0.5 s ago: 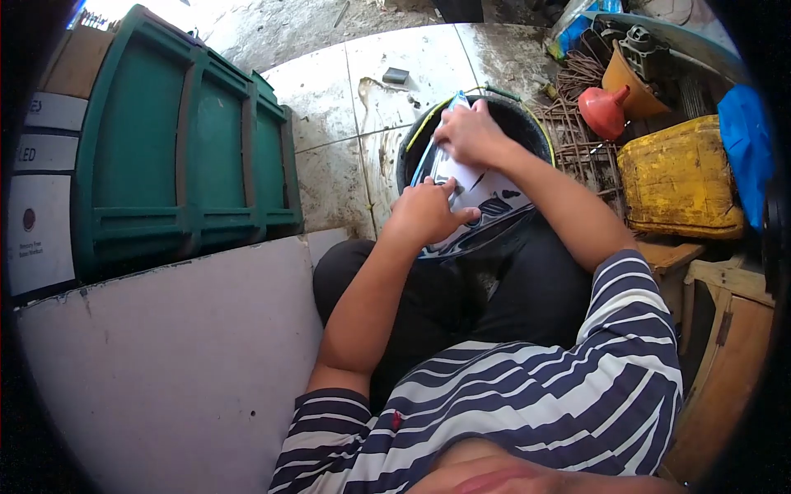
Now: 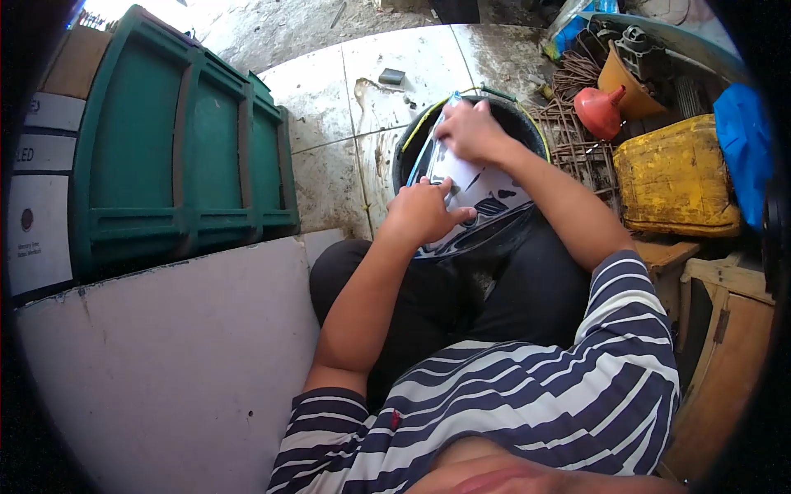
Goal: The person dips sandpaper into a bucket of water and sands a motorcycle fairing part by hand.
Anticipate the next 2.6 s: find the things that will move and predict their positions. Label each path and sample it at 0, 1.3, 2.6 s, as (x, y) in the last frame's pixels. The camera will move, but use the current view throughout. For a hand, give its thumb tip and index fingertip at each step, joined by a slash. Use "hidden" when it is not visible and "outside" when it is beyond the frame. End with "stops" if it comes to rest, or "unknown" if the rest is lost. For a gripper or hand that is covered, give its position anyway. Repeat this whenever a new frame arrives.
small piece of sandpaper: (445, 138) (444, 124) (458, 123)
right hand: (448, 142)/(442, 140) (448, 135)/(440, 130) (446, 135)/(442, 114)

